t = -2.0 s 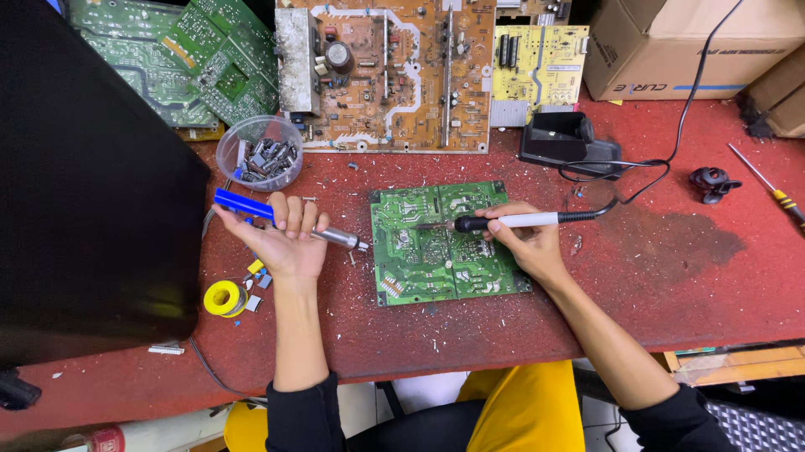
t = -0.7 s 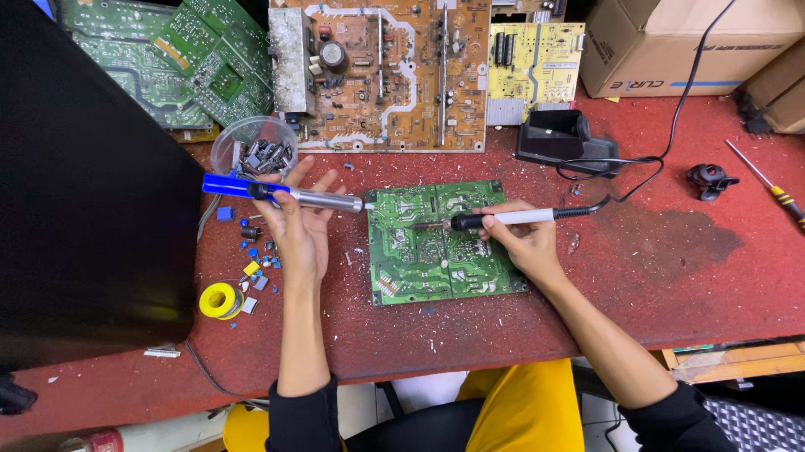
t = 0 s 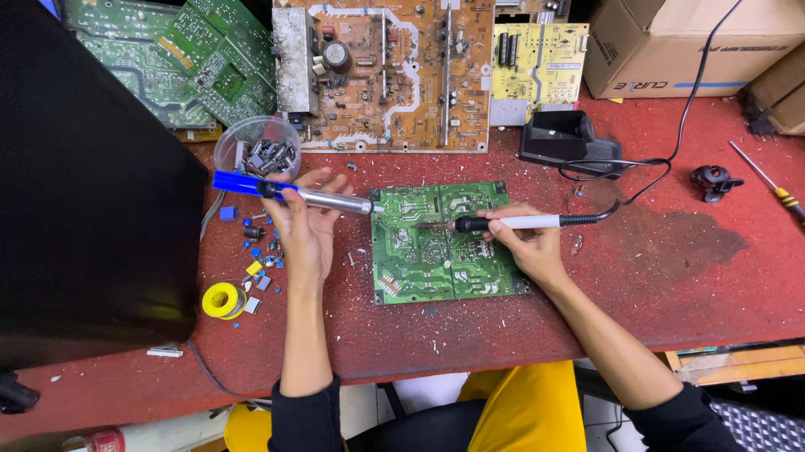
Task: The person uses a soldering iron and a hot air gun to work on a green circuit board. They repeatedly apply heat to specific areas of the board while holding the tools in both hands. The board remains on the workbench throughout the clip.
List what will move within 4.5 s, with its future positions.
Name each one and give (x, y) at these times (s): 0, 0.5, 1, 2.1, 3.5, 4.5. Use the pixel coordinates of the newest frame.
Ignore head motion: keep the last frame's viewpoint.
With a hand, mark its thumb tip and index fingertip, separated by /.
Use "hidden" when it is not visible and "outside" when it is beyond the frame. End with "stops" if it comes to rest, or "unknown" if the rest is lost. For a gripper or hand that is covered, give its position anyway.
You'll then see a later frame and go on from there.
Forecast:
white and black soldering iron: (507, 222) (507, 224) (507, 222) (504, 217) (498, 239) (505, 228)
right hand: (491, 222)/(489, 218) (490, 225)/(489, 220) (490, 222)/(487, 218) (486, 216)/(486, 208) (472, 238)/(474, 233) (479, 227)/(483, 222)

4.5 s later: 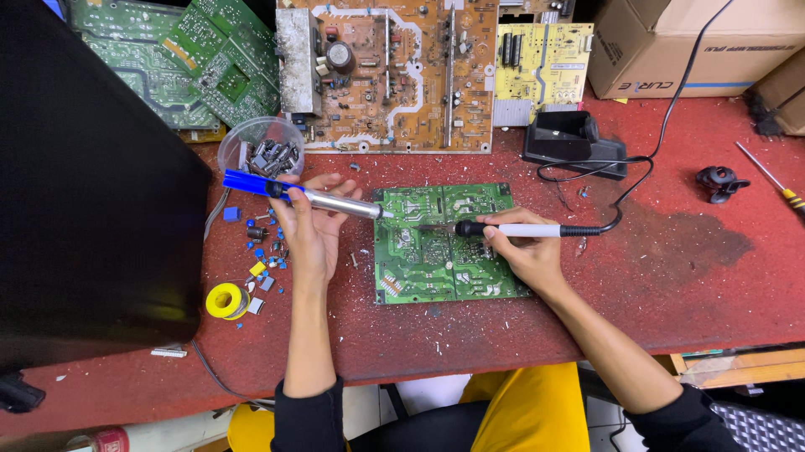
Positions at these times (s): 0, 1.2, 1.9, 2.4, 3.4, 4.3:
blue and silver desoldering pump: (306, 197) (324, 194) (342, 195) (358, 199) (320, 199) (318, 199)
left hand: (290, 191)/(298, 179) (317, 191)/(311, 169) (341, 200)/(331, 166) (360, 205)/(353, 170) (327, 199)/(310, 175) (323, 197)/(306, 176)
right hand: (483, 228)/(487, 224) (480, 234)/(482, 234) (491, 221)/(491, 219) (498, 218)/(499, 214) (488, 226)/(488, 219) (482, 229)/(486, 225)

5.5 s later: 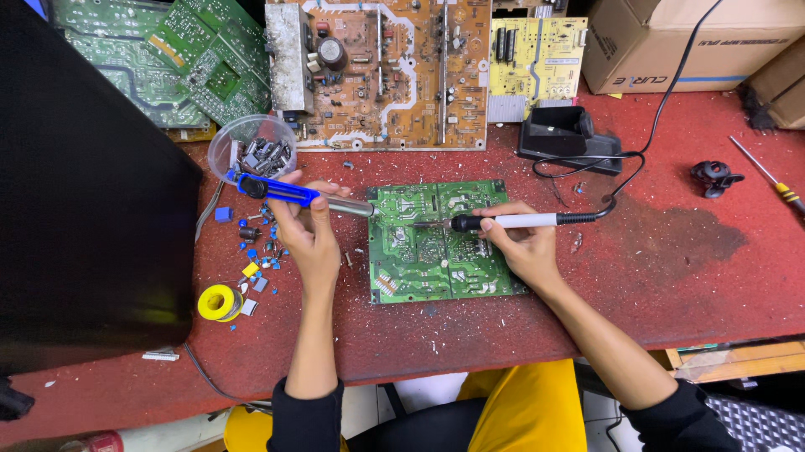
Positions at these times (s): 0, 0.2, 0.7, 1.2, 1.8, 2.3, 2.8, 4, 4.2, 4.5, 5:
blue and silver desoldering pump: (312, 198) (311, 198) (311, 199) (311, 199) (309, 200) (342, 238) (347, 235) (311, 222) (313, 218) (310, 217) (300, 211)
white and black soldering iron: (503, 221) (506, 223) (502, 227) (503, 226) (502, 226) (548, 198) (550, 214) (502, 329) (500, 329) stops
left hand: (318, 197)/(303, 174) (317, 198)/(300, 175) (318, 197)/(303, 174) (317, 197)/(301, 174) (314, 196)/(297, 175) (373, 223)/(352, 217) (374, 219)/(351, 211) (305, 185)/(309, 194) (294, 187)/(304, 179) (285, 189)/(292, 182) (294, 201)/(284, 182)
right hand: (483, 221)/(484, 213) (483, 222)/(486, 215) (480, 225)/(481, 221) (481, 224)/(483, 222) (481, 223)/(483, 220) (539, 189)/(537, 183) (532, 205)/(540, 194) (488, 319)/(490, 310) (487, 319)/(489, 312) stops

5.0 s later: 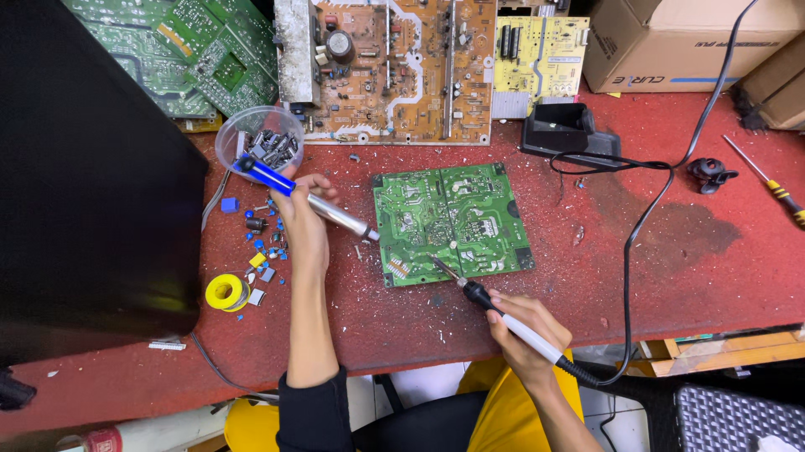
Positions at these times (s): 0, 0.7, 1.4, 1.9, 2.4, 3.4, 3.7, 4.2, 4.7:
blue and silver desoldering pump: (309, 201) (321, 183) (334, 186) (342, 186) (361, 193) (365, 196) (366, 197) (348, 179) (348, 179)
white and black soldering iron: (506, 319) (507, 315) (511, 316) (507, 318) (505, 320) (514, 314) (524, 301) (514, 244) (513, 228)
small green circuit board: (452, 223) (452, 223) (452, 223) (452, 223) (452, 223) (452, 223) (453, 223) (441, 195) (441, 194)
left hand: (304, 190)/(294, 172) (313, 177)/(300, 151) (328, 180)/(314, 156) (338, 184)/(326, 154) (359, 190)/(348, 159) (364, 188)/(353, 151) (361, 187)/(361, 163) (340, 173)/(331, 151) (341, 172)/(332, 150)
right hand: (493, 310)/(495, 304) (493, 305)/(497, 299) (499, 307)/(499, 302) (495, 309)/(496, 307) (493, 311)/(492, 312) (499, 302)/(498, 300) (507, 290)/(507, 291) (494, 237)/(494, 233) (487, 224)/(487, 222)

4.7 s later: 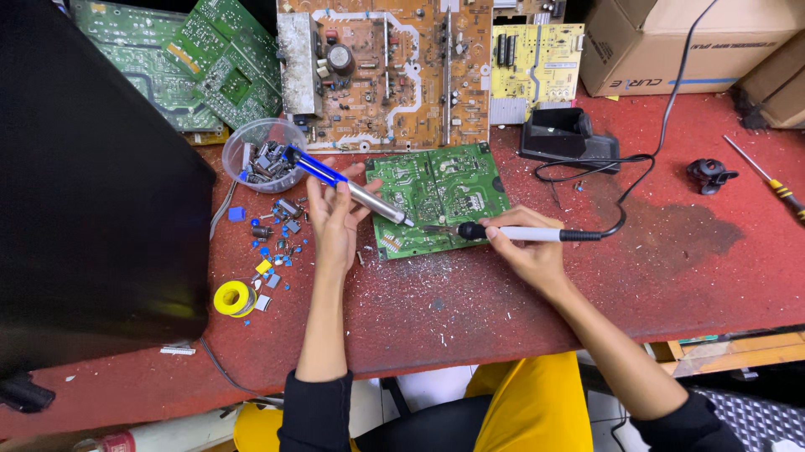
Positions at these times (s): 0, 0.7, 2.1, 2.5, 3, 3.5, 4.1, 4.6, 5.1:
blue and silver desoldering pump: (348, 187) (372, 193) (353, 201) (328, 212) (343, 197) (364, 195) (382, 195) (319, 200) (319, 201)
white and black soldering iron: (509, 232) (531, 214) (530, 214) (534, 213) (537, 212) (539, 211) (536, 212) (519, 222) (516, 233)
left hand: (341, 181)/(333, 160) (372, 195)/(363, 163) (343, 191)/(342, 178) (269, 195)/(308, 192) (314, 191)/(306, 173) (359, 197)/(340, 164) (382, 192)/(378, 167) (318, 200)/(287, 182) (319, 199)/(290, 181)
right hand: (484, 228)/(484, 227) (515, 207)/(512, 205) (511, 209)/(509, 206) (516, 207)/(513, 204) (520, 206)/(518, 204) (523, 205)/(520, 202) (519, 207)/(516, 205) (500, 218)/(498, 214) (494, 228)/(494, 228)

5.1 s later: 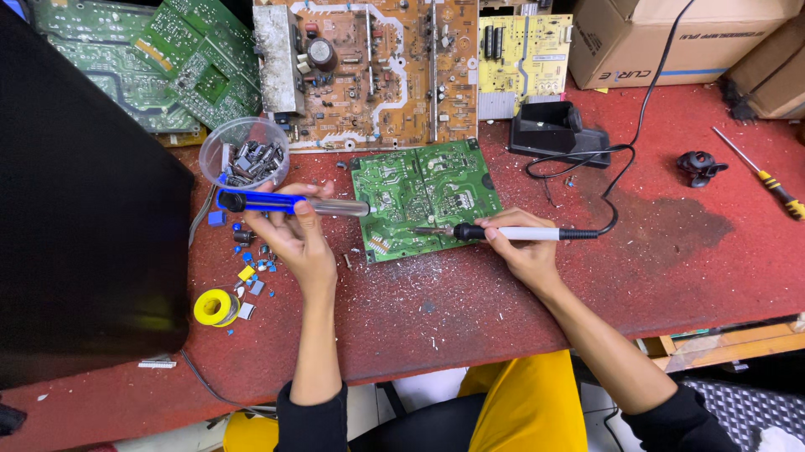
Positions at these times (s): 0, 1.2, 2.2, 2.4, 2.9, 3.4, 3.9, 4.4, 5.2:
blue and silver desoldering pump: (299, 205) (327, 205) (290, 225) (290, 217) (324, 199) stops
white and black soldering iron: (506, 232) (503, 238) (504, 214) (503, 215) (507, 216) (507, 224) (509, 223) (509, 226) (505, 240)
left hand: (299, 203)/(267, 185) (327, 199)/(298, 179) (234, 210)/(266, 205) (251, 207)/(270, 209) (317, 196)/(316, 182) (325, 199)/(325, 182) (318, 199)/(317, 183) stops
right hand: (483, 228)/(484, 228) (477, 235)/(478, 229) (485, 211)/(484, 206) (484, 210)/(481, 206) (488, 211)/(485, 207) (487, 221)/(486, 218) (491, 218)/(490, 212) (489, 222)/(488, 218) (477, 236)/(482, 232)

